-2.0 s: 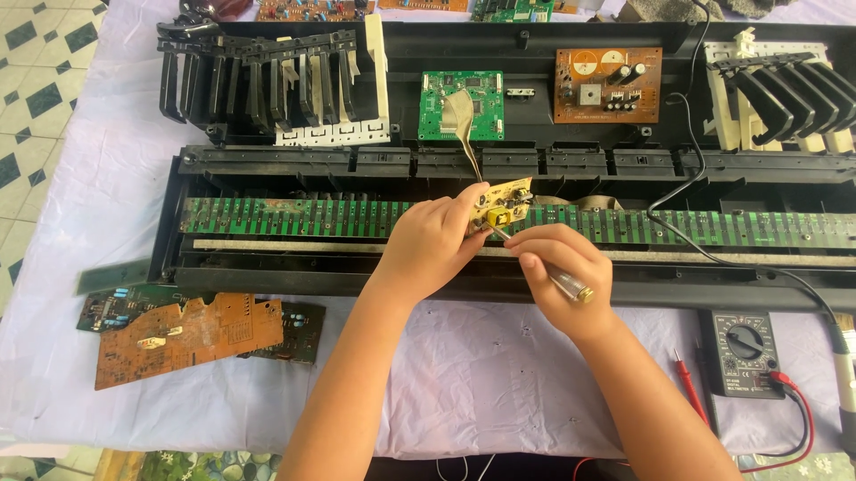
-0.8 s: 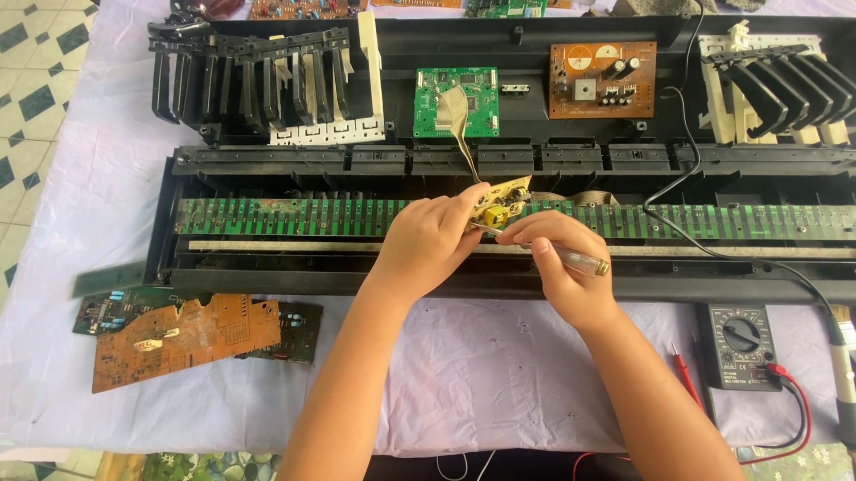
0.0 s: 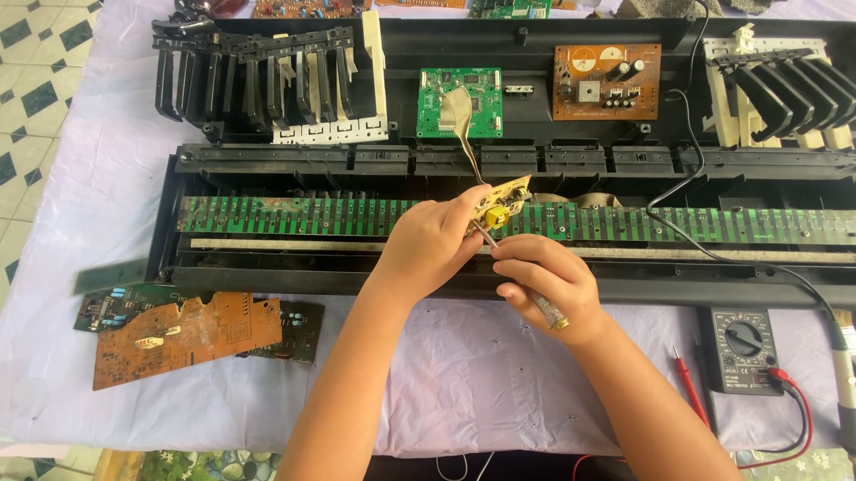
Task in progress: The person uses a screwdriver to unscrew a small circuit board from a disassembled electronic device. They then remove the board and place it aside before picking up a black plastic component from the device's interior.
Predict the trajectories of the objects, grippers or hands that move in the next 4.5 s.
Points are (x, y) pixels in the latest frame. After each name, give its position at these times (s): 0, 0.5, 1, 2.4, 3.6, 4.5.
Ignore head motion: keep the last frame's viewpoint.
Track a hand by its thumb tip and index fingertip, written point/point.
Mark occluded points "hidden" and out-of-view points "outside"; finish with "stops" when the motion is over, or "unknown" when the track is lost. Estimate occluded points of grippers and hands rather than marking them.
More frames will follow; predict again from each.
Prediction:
clear-handled screwdriver: (524, 281) (520, 283) (528, 280) (547, 261) (560, 255) (549, 236)
left hand: (478, 230)/(487, 190) (478, 227)/(485, 188) (476, 227)/(486, 191) (478, 229)/(485, 189) (474, 225)/(484, 187) (471, 219)/(476, 176)
right hand: (497, 284)/(494, 269) (492, 287)/(491, 273) (501, 286)/(496, 269) (526, 244)/(517, 238) (546, 240)/(534, 237) (529, 225)/(533, 212)

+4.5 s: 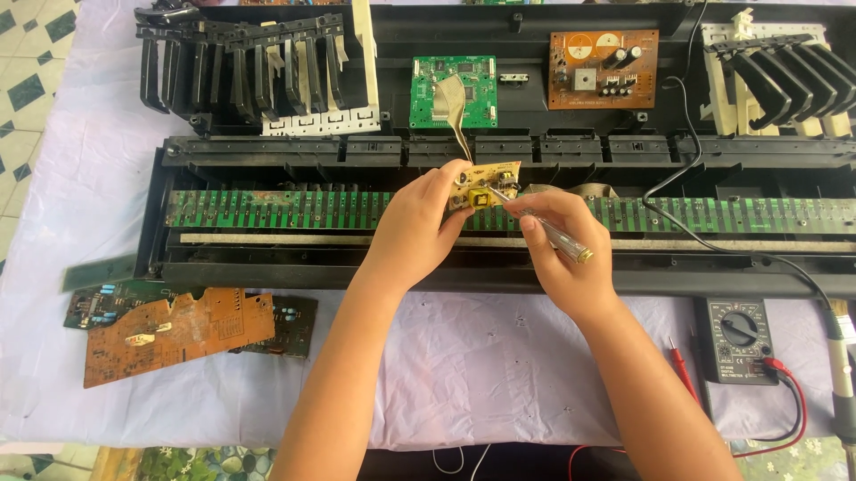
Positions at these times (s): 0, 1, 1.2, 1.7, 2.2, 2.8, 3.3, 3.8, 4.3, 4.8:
clear-handled screwdriver: (544, 227) (559, 229) (559, 224) (585, 210) (593, 203) (591, 216) (579, 221) (569, 220) stops
right hand: (524, 216)/(528, 202) (545, 204)/(531, 205) (544, 199)/(529, 200) (585, 187)/(560, 186) (608, 185)/(577, 191) (597, 197)/(586, 184) (576, 198)/(567, 192) (562, 198)/(554, 192) stops

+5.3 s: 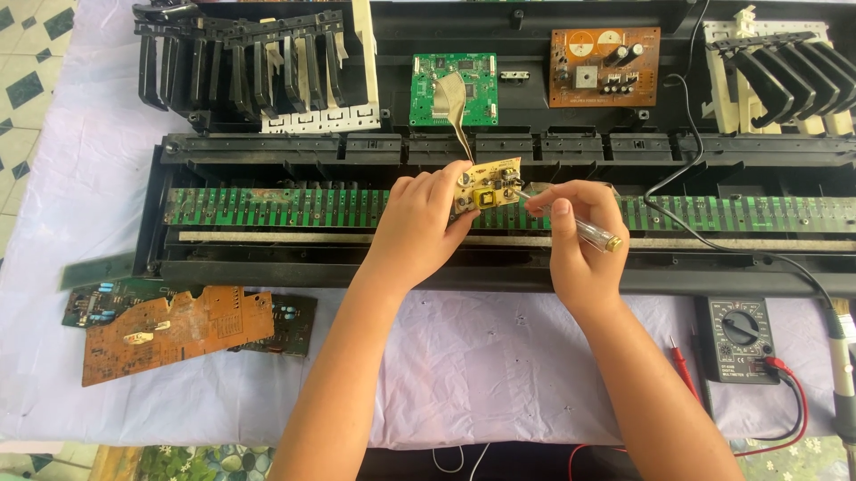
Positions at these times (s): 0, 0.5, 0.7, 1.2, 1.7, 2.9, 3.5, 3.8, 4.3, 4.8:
clear-handled screwdriver: (571, 222) (573, 221) (569, 220) (572, 219) (575, 223) (562, 234) (552, 231) (553, 235) (561, 225) (563, 226)
right hand: (562, 197)/(554, 191) (565, 198)/(555, 189) (560, 198)/(550, 191) (568, 196)/(554, 195) (570, 196)/(554, 198) (553, 203)/(532, 212) (526, 207)/(519, 217) (527, 208)/(517, 222) (549, 202)/(530, 209) (556, 201)/(539, 212)

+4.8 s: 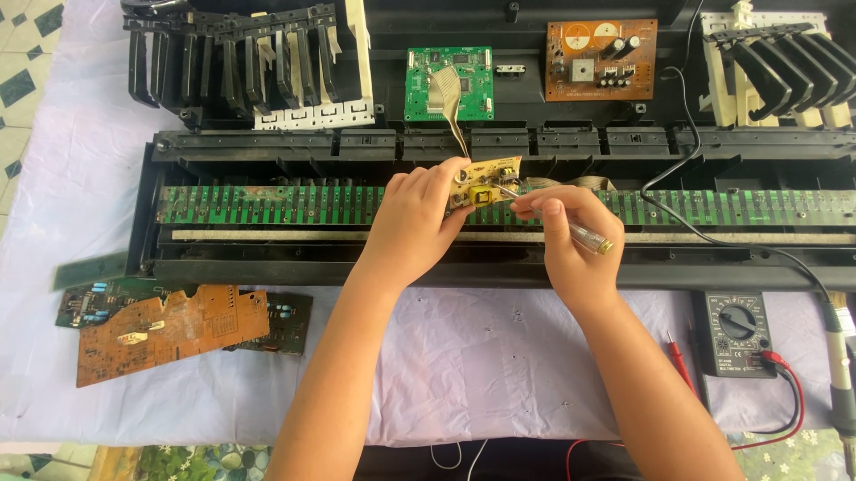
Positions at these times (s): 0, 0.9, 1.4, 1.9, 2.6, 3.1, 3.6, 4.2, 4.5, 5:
clear-handled screwdriver: (559, 222) (556, 222) (555, 223) (556, 220) (557, 220) (561, 219) (561, 220) (567, 221) (582, 224) (576, 224)
right hand: (552, 197)/(535, 208) (543, 194)/(527, 212) (538, 195)/(523, 212) (547, 193)/(531, 211) (550, 193)/(529, 211) (555, 189)/(532, 208) (551, 192)/(532, 210) (565, 186)/(536, 208) (588, 187)/(555, 212) (577, 186)/(546, 216)

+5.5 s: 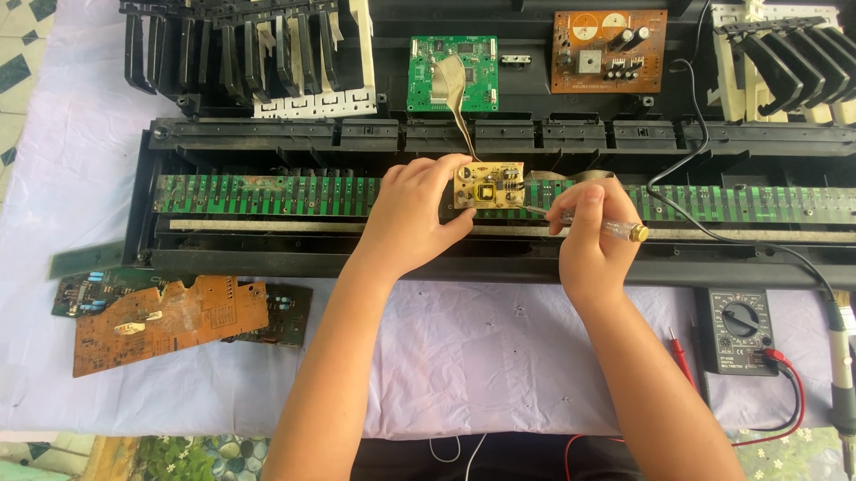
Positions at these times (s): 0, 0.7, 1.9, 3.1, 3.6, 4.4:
right hand: (599, 182)/(563, 208) (582, 184)/(550, 213) (596, 181)/(561, 213) (595, 182)/(561, 213) (592, 183)/(556, 215) (601, 179)/(563, 203)

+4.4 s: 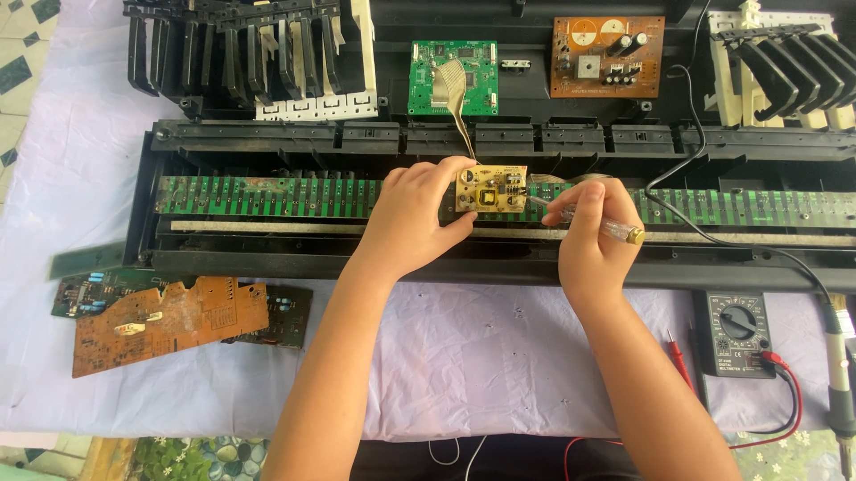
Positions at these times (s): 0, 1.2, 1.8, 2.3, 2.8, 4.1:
clear-handled screwdriver: (588, 219) (569, 221) (572, 231) (553, 229) (558, 233) (569, 223)
right hand: (600, 182)/(562, 206) (563, 189)/(535, 212) (564, 196)/(533, 227) (538, 203)/(522, 224) (546, 208)/(525, 229) (570, 198)/(536, 219)

